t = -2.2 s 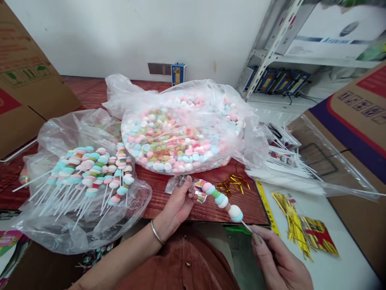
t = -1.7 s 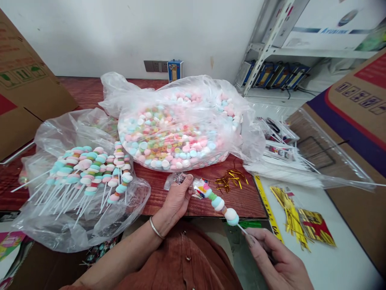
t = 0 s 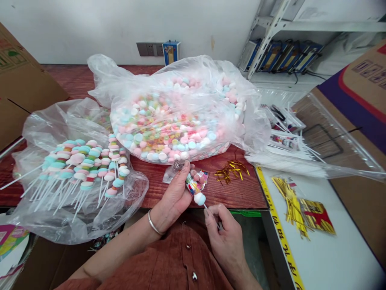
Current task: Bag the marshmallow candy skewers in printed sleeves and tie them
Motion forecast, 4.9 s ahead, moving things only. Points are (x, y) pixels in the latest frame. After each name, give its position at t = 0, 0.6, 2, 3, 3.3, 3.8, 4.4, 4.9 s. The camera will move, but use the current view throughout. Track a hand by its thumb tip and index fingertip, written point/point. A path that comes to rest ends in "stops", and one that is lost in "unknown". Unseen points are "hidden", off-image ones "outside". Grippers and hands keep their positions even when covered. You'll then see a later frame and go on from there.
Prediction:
marshmallow candy skewer: (192, 184) (194, 185) (201, 182) (205, 171) (209, 172) (199, 182) (192, 177) (198, 177)
clear printed sleeve: (186, 176) (190, 180) (201, 182) (205, 171) (209, 172) (199, 180) (192, 177) (198, 177)
left hand: (192, 159)/(192, 167) (194, 163)/(199, 173) (210, 173)/(210, 178) (217, 188)/(222, 188) (217, 190)/(224, 193) (211, 206)/(219, 201) (187, 185)/(187, 187) (186, 182)/(189, 184)
right hand: (207, 211)/(207, 221) (211, 203)/(209, 220) (213, 209)/(204, 207) (215, 197)/(211, 194) (218, 197)/(215, 208) (209, 204)/(205, 209) (234, 176)/(231, 177) (230, 167)/(227, 171)

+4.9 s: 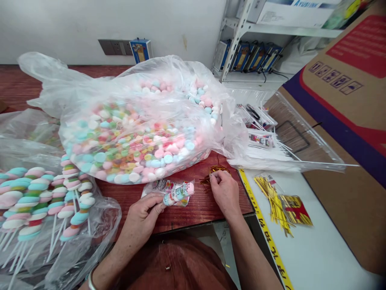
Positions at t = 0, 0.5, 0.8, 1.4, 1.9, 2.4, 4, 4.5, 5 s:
marshmallow candy skewer: (179, 193) (193, 187) (199, 188) (194, 177) (201, 180) (199, 176) hidden hidden hidden
clear printed sleeve: (179, 193) (194, 187) (199, 188) (195, 176) (201, 180) (199, 174) hidden hidden hidden
gold twist tie: (212, 172) (191, 194) (184, 197) (186, 196) (186, 198) (188, 197) hidden hidden hidden
clear printed sleeve: hidden hidden hidden hidden hidden hidden (165, 196) (164, 194) (176, 183)
left hand: (165, 202)/(170, 203) (170, 191)/(179, 192) (178, 196)/(184, 186) (191, 194)/(186, 197) (182, 196)/(190, 192) (195, 199)/(202, 189) unknown
right hand: (213, 175)/(211, 179) (192, 200)/(190, 208) (186, 199)/(183, 208) (189, 196)/(189, 204) (192, 197)/(192, 207) (194, 197)/(191, 203) (185, 185)/(186, 182) (186, 189)/(185, 189) (196, 181)/(193, 182)

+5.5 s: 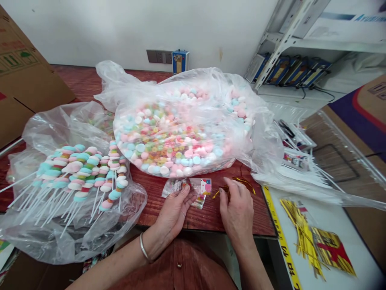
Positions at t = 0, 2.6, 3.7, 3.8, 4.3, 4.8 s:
marshmallow candy skewer: hidden (156, 160) (204, 211) (203, 210) (192, 210) (183, 214)
clear printed sleeve: (193, 188) (172, 192) (183, 192) (183, 191) (175, 192) (171, 193)
left hand: (192, 186)/(190, 187) (171, 180)/(170, 183) (183, 181)/(182, 179) (183, 181)/(182, 179) (174, 176)/(177, 175) (176, 177)/(178, 180)
right hand: (222, 189)/(220, 182) (176, 190)/(173, 184) (229, 250)/(222, 245) (228, 249)/(219, 245) (209, 251)/(203, 261) (209, 249)/(205, 254)

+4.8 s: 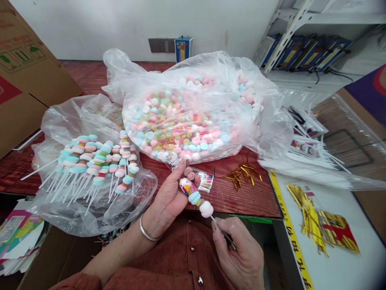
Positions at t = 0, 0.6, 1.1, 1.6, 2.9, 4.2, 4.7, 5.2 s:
marshmallow candy skewer: (192, 194) (192, 192) (191, 188) (189, 181) (199, 174) (206, 173) (208, 173) (209, 170)
clear printed sleeve: (180, 176) (181, 173) (181, 170) (180, 167) (193, 165) (200, 166) (206, 168) (209, 169)
left hand: (184, 162)/(187, 164) (187, 159)/(190, 164) (191, 160)/(189, 164) (189, 158)/(194, 165) (198, 158)/(207, 168) (201, 147)/(205, 155) (204, 147)/(210, 156) (214, 153)/(216, 162)
right hand: (217, 223)/(213, 227) (213, 216)/(217, 235) (210, 219)/(205, 222) (206, 210)/(197, 218) (217, 200)/(212, 213) (225, 203)/(220, 202) (224, 196)/(221, 211) (218, 195)/(216, 201)

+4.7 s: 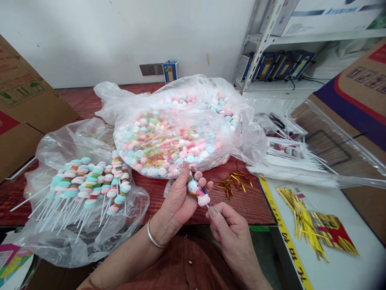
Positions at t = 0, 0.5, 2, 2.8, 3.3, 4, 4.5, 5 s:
marshmallow candy skewer: (194, 186) (195, 183) (203, 184) (189, 188) (184, 183) (209, 185) (205, 175) (209, 178)
clear printed sleeve: (191, 181) (194, 182) (203, 183) (191, 187) (186, 182) (209, 185) (206, 174) (210, 177)
gold twist tie: hidden hidden hidden (209, 189) (213, 187) (193, 191) (196, 190) (196, 193)
left hand: (188, 161)/(194, 170) (197, 167)/(200, 175) (209, 203)/(215, 201) (180, 196)/(182, 201) (171, 189)/(177, 192) (188, 194)/(193, 196) (198, 186)/(197, 189) (194, 192)/(201, 188)
right hand: (210, 208)/(209, 224) (206, 207)/(205, 213) (206, 210)/(204, 222) (218, 190)/(213, 192) (216, 191)/(212, 192) (198, 195)/(195, 199) (200, 192)/(199, 195) (201, 194)/(199, 201)

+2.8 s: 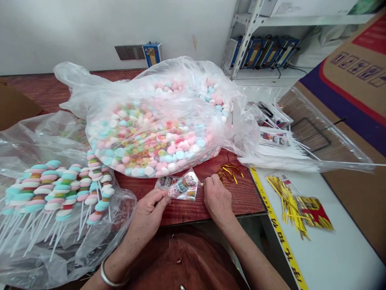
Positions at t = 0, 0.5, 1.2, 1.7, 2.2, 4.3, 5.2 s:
marshmallow candy skewer: (180, 186) (174, 181) (201, 181) (196, 171) (201, 174) hidden hidden
clear printed sleeve: (182, 185) (176, 180) (201, 181) (197, 170) (202, 173) hidden hidden
gold twist tie: (201, 184) (205, 181) (185, 189) (187, 188) (188, 191) hidden hidden
left hand: (171, 196)/(173, 200) (160, 189)/(167, 192) (179, 193)/(185, 194) (189, 184)/(189, 186) (185, 190)/(192, 185) (117, 264)/(122, 258) (175, 191)/(180, 188)
right hand: (210, 184)/(206, 186) (209, 185)/(204, 187) (189, 193)/(187, 197) (192, 190)/(191, 193) (193, 191)/(191, 199) (191, 184)/(192, 186) (192, 188)/(187, 181)

